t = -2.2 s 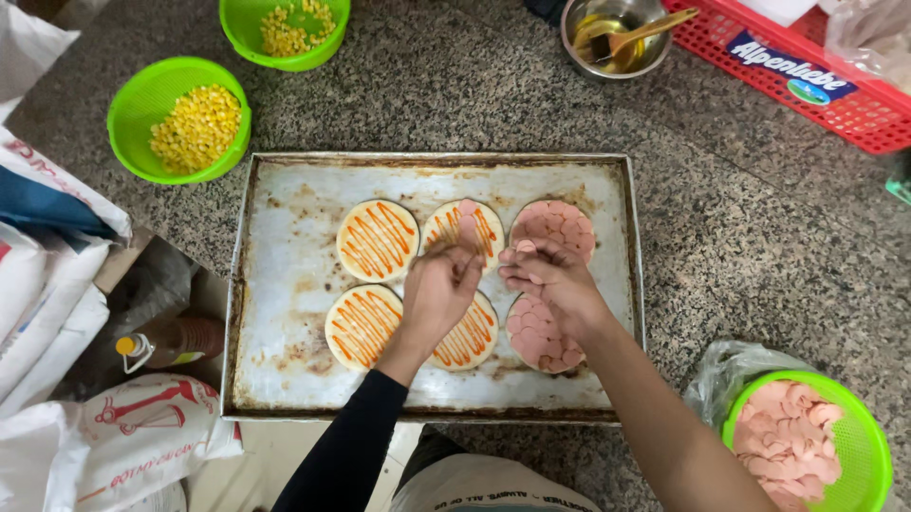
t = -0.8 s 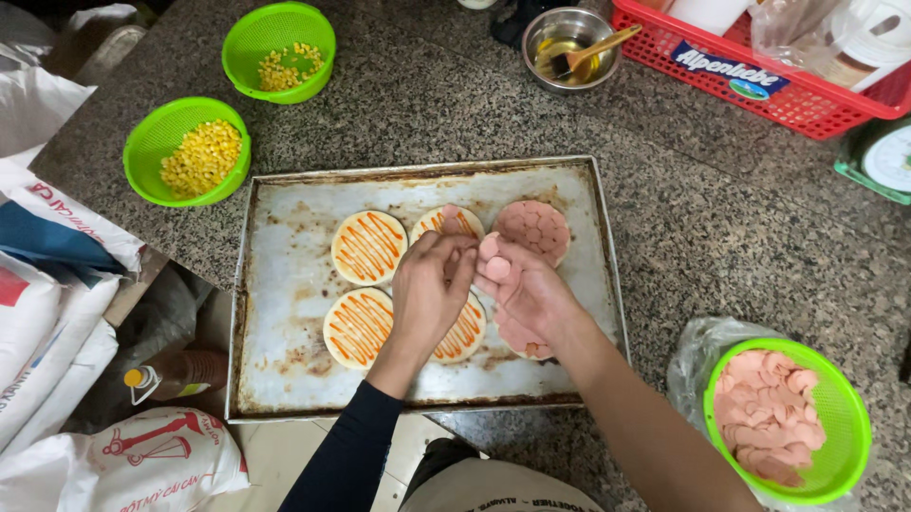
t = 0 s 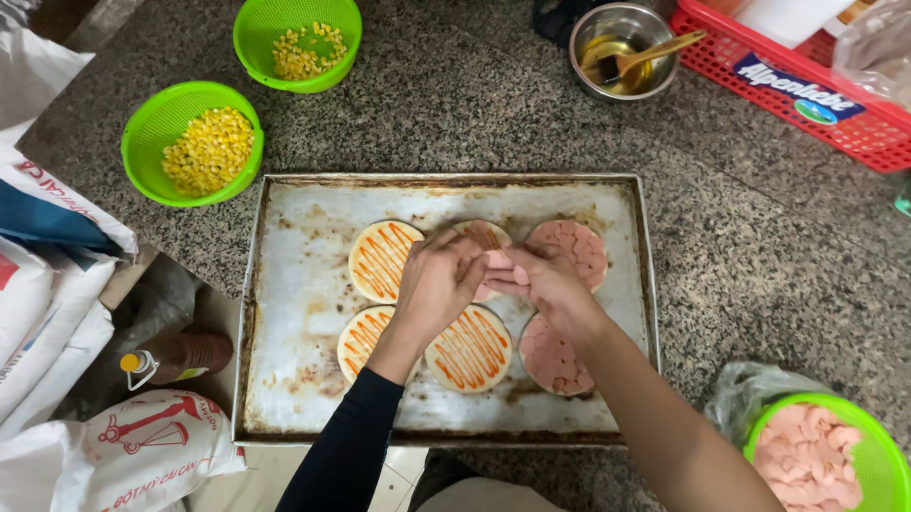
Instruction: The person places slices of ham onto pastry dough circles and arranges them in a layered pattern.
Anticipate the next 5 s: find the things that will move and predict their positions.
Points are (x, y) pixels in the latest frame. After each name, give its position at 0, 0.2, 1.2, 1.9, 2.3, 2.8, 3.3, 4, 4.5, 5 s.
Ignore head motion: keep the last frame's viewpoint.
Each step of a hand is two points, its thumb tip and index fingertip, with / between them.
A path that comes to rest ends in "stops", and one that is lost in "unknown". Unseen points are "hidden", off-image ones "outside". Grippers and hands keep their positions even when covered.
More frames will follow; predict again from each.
handful of pink ham slices: (505, 266) (529, 251) (528, 248) (493, 268) (499, 251) (509, 258) (487, 263) (510, 255) (501, 262) (483, 280)
left hand: (482, 262)/(476, 259) (451, 226)/(443, 238) (465, 229)/(455, 229) (461, 255)/(460, 249) (454, 240)/(450, 240) (453, 237)/(442, 241) (470, 253)/(462, 251) (446, 249)/(432, 260) (445, 249)/(431, 253) (451, 261)/(447, 258)
right hand: (507, 245)/(493, 251) (524, 238)/(517, 242) (523, 235)/(518, 238) (491, 251)/(480, 251) (503, 248)/(494, 233) (503, 247)/(498, 249) (489, 240)/(476, 248) (509, 243)/(503, 248) (504, 248)/(491, 252) (483, 267)/(469, 262)

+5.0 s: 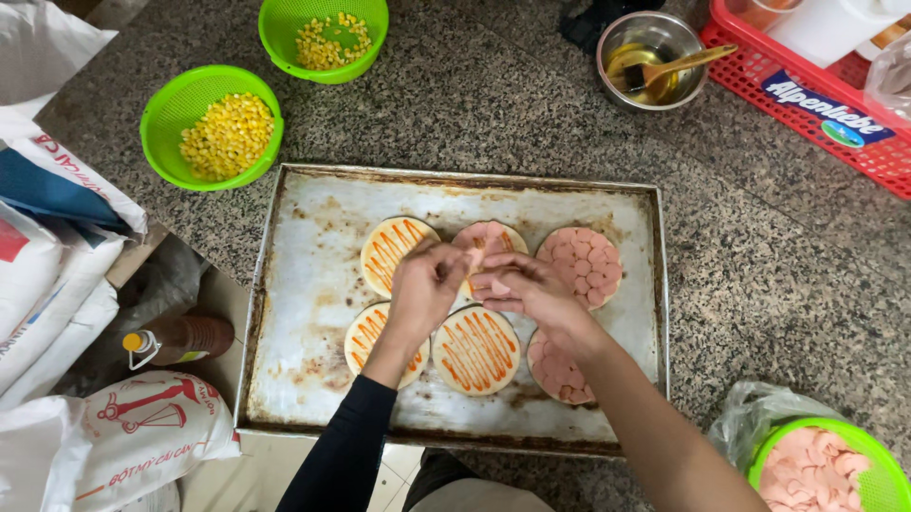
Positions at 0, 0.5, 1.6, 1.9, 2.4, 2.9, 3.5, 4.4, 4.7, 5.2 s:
handful of pink ham slices: (497, 283) (515, 271) (492, 279) (501, 283) (517, 286) hidden hidden hidden hidden hidden
round pink ham slice: hidden hidden (485, 272) (454, 265) (459, 275) (466, 278) (462, 279) hidden hidden hidden
left hand: (466, 262)/(462, 258) (457, 264)/(449, 265) (472, 275)/(476, 264) (441, 268)/(440, 264) (462, 276)/(455, 274) (468, 276)/(460, 265) (478, 303)/(463, 314) (503, 309)/(508, 294) (535, 307)/(539, 298) (551, 321)/(543, 316)
right hand: (498, 269)/(484, 263) (512, 274)/(503, 262) (497, 273)/(484, 274) (501, 274)/(489, 265) (519, 272)/(505, 268) (524, 292)/(521, 288) (524, 345)/(523, 333) (525, 286)/(511, 274) (554, 297)/(540, 287) (637, 334)/(617, 317)

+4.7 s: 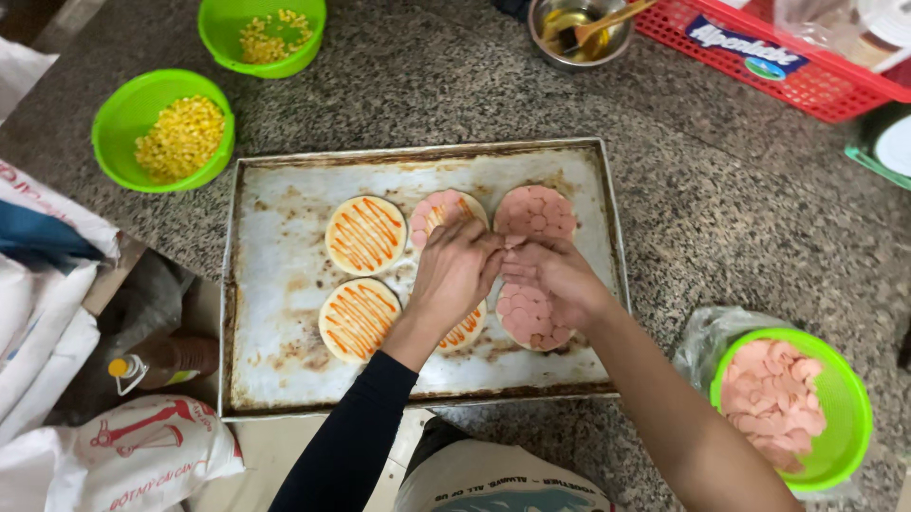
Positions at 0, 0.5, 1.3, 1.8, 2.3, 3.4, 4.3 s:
small clump of pink ham slices: hidden hidden hidden hidden hidden (809, 384) (838, 412)
left hand: (497, 254)/(500, 246) (514, 268)/(508, 266) (525, 215)/(528, 211) (537, 208)/(533, 201) (587, 222)/(588, 213) (762, 396)/(771, 369) (801, 419)/(799, 396)
right hand: (516, 249)/(504, 244) (597, 274)/(579, 262) (603, 252)/(583, 248) (601, 242)/(582, 239) (710, 268)/(688, 258) (809, 411)/(806, 377) (860, 404)/(837, 386)

